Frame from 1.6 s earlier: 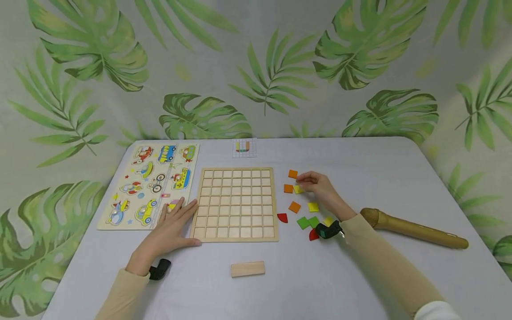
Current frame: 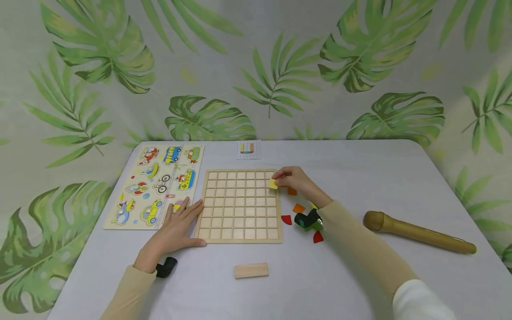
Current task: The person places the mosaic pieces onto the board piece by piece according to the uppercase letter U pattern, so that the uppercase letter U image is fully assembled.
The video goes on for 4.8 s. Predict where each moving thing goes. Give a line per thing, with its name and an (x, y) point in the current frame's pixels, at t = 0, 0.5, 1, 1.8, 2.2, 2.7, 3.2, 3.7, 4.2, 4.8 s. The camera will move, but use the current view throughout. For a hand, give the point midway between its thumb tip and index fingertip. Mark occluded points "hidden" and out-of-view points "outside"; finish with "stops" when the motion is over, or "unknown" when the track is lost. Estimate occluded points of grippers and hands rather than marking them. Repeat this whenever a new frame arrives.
yellow square tile: (273, 184) (236, 180) (222, 183) stops
right hand: (277, 180) (241, 176) (226, 179) (239, 173) (278, 172) (312, 183) (320, 193) (321, 205) (320, 207) (317, 204)

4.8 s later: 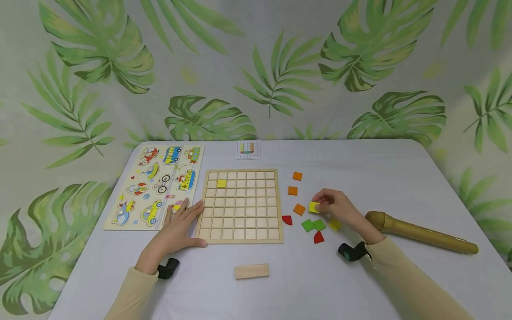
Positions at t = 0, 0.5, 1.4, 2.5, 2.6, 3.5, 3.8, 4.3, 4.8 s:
yellow square tile: (314, 207) (289, 201) (237, 191) (220, 192) stops
right hand: (318, 204) (293, 196) (241, 186) (227, 188) (228, 187) (289, 190) (304, 196) (325, 206) (333, 213)

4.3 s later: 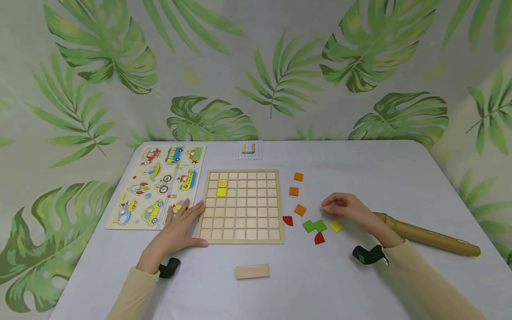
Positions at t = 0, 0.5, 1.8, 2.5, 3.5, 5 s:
yellow square tile: (336, 226) (336, 226) (333, 227) (287, 210) (227, 197) (220, 202)
right hand: (326, 206) (334, 214) (333, 224) (289, 207) (230, 195) (254, 192)

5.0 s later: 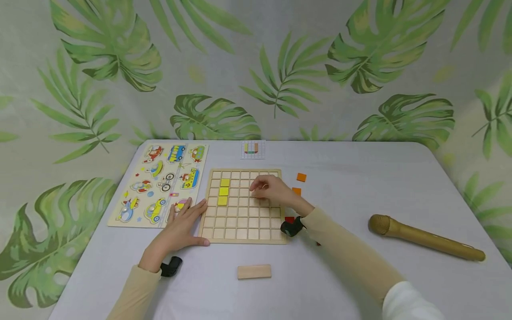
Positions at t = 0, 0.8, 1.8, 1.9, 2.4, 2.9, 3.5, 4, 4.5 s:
red quarter-circle tile: (321, 240) (321, 240) (321, 240) (321, 240) (315, 236) (299, 223) (272, 213) (250, 208) (227, 209)
right hand: (256, 192) (308, 208) (321, 237) (322, 238) (317, 237) (301, 223) (275, 210) (253, 204) (230, 204)

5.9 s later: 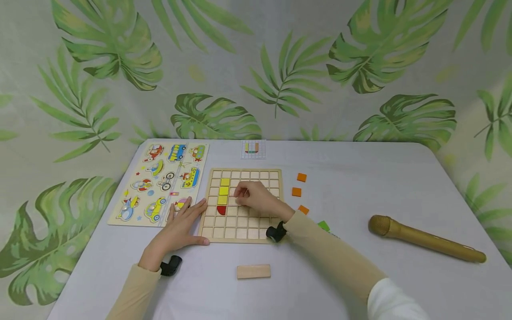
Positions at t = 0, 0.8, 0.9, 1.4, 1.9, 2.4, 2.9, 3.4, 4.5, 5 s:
green square tile: (311, 227) (311, 227) (311, 227) (311, 227) (311, 227) (311, 227) (306, 225) (284, 217) (235, 210) (231, 212)
right hand: (240, 199) (301, 197) (307, 198) (318, 205) (313, 220) (312, 225) (308, 221) (287, 213) (239, 206) (236, 207)

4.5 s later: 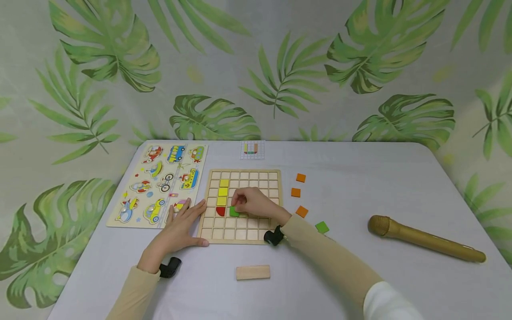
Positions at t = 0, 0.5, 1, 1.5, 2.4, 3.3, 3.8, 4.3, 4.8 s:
green square tile: (322, 228) (322, 228) (322, 228) (322, 228) (322, 228) (322, 228) (316, 226) (291, 217) (260, 211)
right hand: (238, 207) (235, 208) (246, 204) (283, 204) (324, 212) (324, 226) (317, 224) (292, 214) (261, 208)

